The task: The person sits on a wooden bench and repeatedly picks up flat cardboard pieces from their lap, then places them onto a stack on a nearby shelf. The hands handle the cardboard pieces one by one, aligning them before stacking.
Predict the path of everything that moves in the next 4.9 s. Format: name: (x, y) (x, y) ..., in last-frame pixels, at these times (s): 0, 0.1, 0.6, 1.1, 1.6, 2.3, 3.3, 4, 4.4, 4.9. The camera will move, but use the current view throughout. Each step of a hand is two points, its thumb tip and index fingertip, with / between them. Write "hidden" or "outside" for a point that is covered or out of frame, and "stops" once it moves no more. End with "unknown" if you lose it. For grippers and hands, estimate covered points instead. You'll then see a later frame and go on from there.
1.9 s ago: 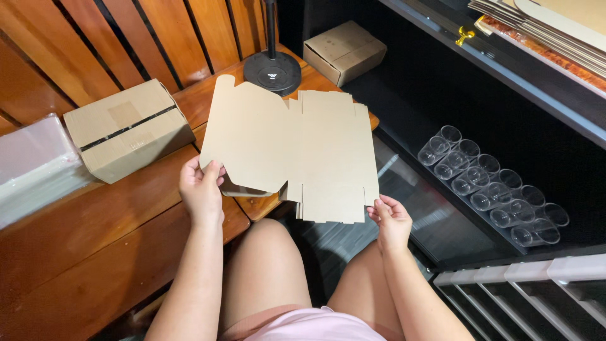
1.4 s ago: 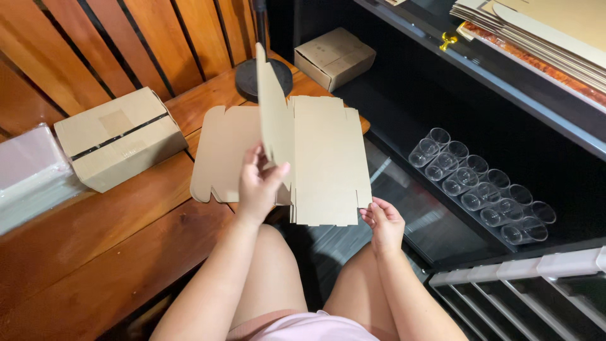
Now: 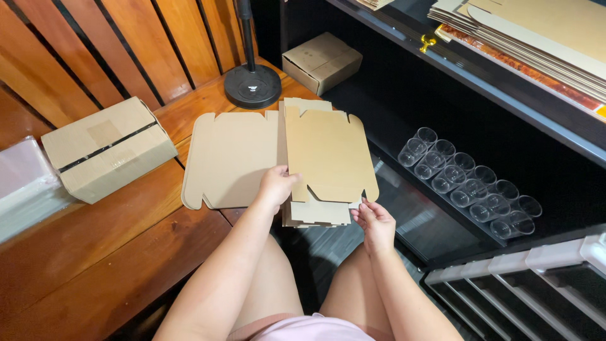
flat cardboard box blank: (324, 159) (325, 159) (331, 148) (308, 133) (297, 135) (307, 131) (569, 14) (566, 27) (555, 33) (555, 35)
left hand: (305, 176)/(293, 171) (306, 172)/(298, 170) (315, 166)/(307, 157) (326, 163)/(306, 150) (284, 149)/(274, 144) (239, 154)/(234, 145) (466, 1)/(454, 17) outside/(471, 13) (476, 3)/(460, 10) (475, 11)/(450, 16)
right hand: (362, 205)/(363, 201) (362, 205)/(363, 201) (373, 197)/(379, 190) (358, 191)/(367, 181) (344, 197)/(364, 182) (377, 190)/(404, 161) outside outside outside outside

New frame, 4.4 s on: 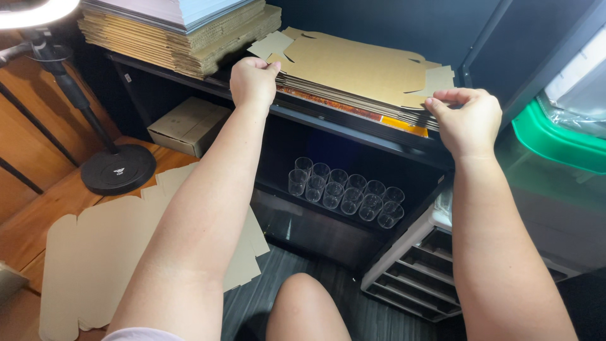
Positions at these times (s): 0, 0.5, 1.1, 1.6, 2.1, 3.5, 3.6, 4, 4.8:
flat cardboard box blank: (133, 242) (133, 242) (133, 242) (133, 242) (7, 289) outside (4, 285) (17, 284) (27, 280)
left hand: (276, 62)/(269, 67) (279, 67)/(265, 72) (216, 177)/(199, 168) (92, 301)/(76, 295) (96, 308)/(75, 301) (105, 304)/(77, 298) (107, 305)/(80, 297) (110, 303)/(87, 296) (105, 303)/(87, 294)
right hand: (428, 99)/(437, 96) (429, 105)/(434, 107) (364, 151)/(367, 144) (269, 240)/(273, 233) (258, 242)/(264, 238) (263, 242)/(268, 240) (265, 242)/(270, 239) (271, 239)/(275, 238) (275, 238)/(279, 237)

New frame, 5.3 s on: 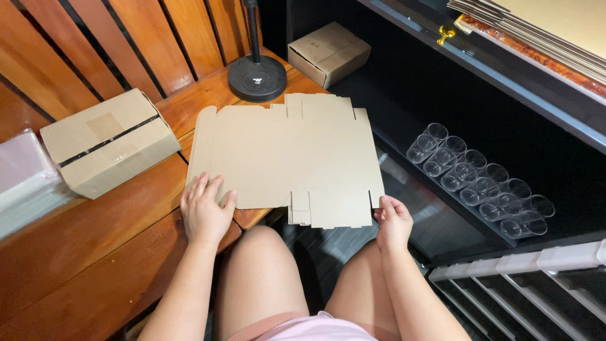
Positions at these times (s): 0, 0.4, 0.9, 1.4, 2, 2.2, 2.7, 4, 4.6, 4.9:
flat cardboard box blank: (290, 157) (293, 157) (285, 155) (268, 160) (269, 160) (269, 159) (288, 151) (297, 118) (294, 127) (299, 126)
left hand: (235, 192)/(222, 179) (235, 193)/(222, 180) (235, 194)/(223, 180) (222, 184)/(217, 173) (239, 195)/(228, 182) (239, 193)/(224, 180) (220, 168)/(218, 162) (272, 132)/(260, 139) (281, 144)/(269, 149) (257, 143)/(248, 149)
right hand: (384, 196)/(385, 196) (392, 188)/(394, 182) (345, 174)/(328, 162) (309, 184)/(319, 175) (298, 189)/(302, 177) (300, 189)/(303, 174) (325, 191)/(328, 174) (367, 180)/(370, 179) (333, 182)/(349, 162) (337, 182)/(357, 156)

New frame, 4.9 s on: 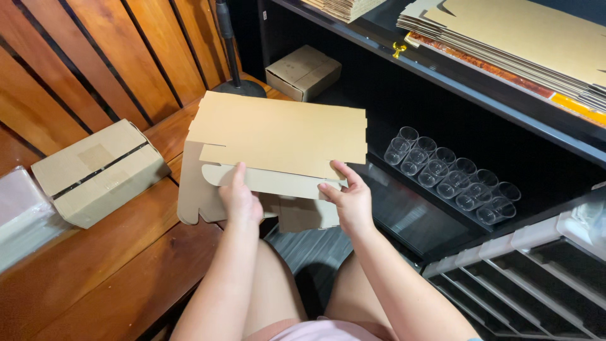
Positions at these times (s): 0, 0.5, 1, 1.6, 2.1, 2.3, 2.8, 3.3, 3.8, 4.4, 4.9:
flat cardboard box blank: (279, 140) (312, 121) (450, 43) (538, 12) (528, 24) (522, 28) (522, 27) (522, 29) (520, 31) (521, 31) (506, 33)
left hand: (242, 158)/(234, 166) (238, 155)/(234, 162) (363, 60)/(355, 78) (450, 0)/(443, 9) (443, 12)/(446, 11) (440, 22)/(431, 7) (448, 18)/(446, 10) (446, 23)/(447, 13) (435, 26)/(442, 28) (437, 28)/(442, 26) (362, 110)/(360, 95)
right hand: (319, 187)/(335, 162) (374, 176)/(393, 139) (556, 129)/(575, 89) outside (602, 66)/outside outside outside (598, 82)/outside (595, 87)/(602, 82) (597, 85)/outside (494, 122)/(503, 108)

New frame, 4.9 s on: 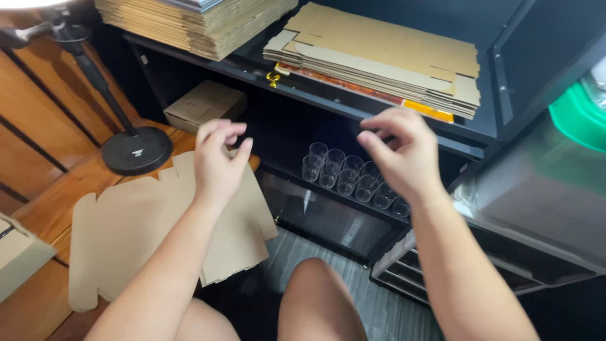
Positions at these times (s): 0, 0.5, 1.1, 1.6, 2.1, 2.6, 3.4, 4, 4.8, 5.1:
flat cardboard box blank: (170, 225) (170, 225) (114, 238) (106, 239) (103, 240) (105, 238) (103, 238) (109, 239) (95, 238) (157, 223)
left hand: (248, 141)/(242, 127) (117, 274)/(105, 268) (118, 285)/(98, 278) (118, 285)/(97, 279) (118, 285)/(97, 278) (118, 286)/(95, 278) (125, 282)/(93, 278) (102, 279)/(82, 275) (80, 239)/(121, 219) (193, 217)/(189, 209)
right hand: (361, 134)/(364, 120) (281, 226)/(286, 219) (271, 227)/(278, 227) (273, 227)/(279, 232) (273, 227)/(278, 233) (274, 227)/(279, 233) (276, 227)/(280, 227) (277, 228)/(282, 224) stops

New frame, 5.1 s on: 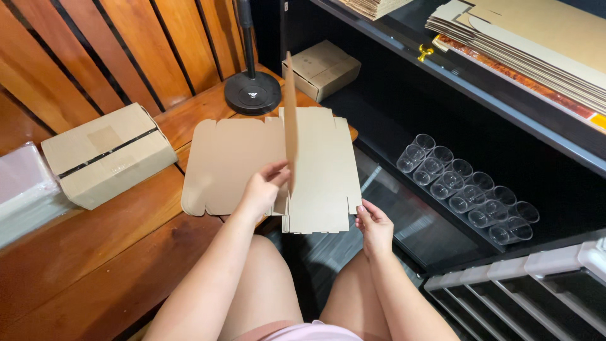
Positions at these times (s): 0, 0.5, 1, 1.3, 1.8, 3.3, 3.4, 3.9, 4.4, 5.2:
flat cardboard box blank: (308, 166) (325, 159) (326, 167) (328, 164) (325, 159) (301, 148) (300, 148) (325, 124) (508, 55) outside
left hand: (292, 171)/(288, 162) (300, 183)/(288, 173) (297, 176)/(287, 173) (304, 173)/(294, 168) (307, 168)/(296, 159) (245, 161)/(235, 151) (240, 164)/(234, 156) (229, 156)/(229, 158) (375, 61)/(366, 77) outside/(467, 5)
right hand: (359, 206)/(363, 200) (359, 206)/(363, 200) (359, 206)/(363, 203) (360, 207)/(363, 202) (370, 202)/(368, 199) (356, 194)/(377, 174) (360, 193)/(380, 172) (411, 193)/(436, 158) outside outside

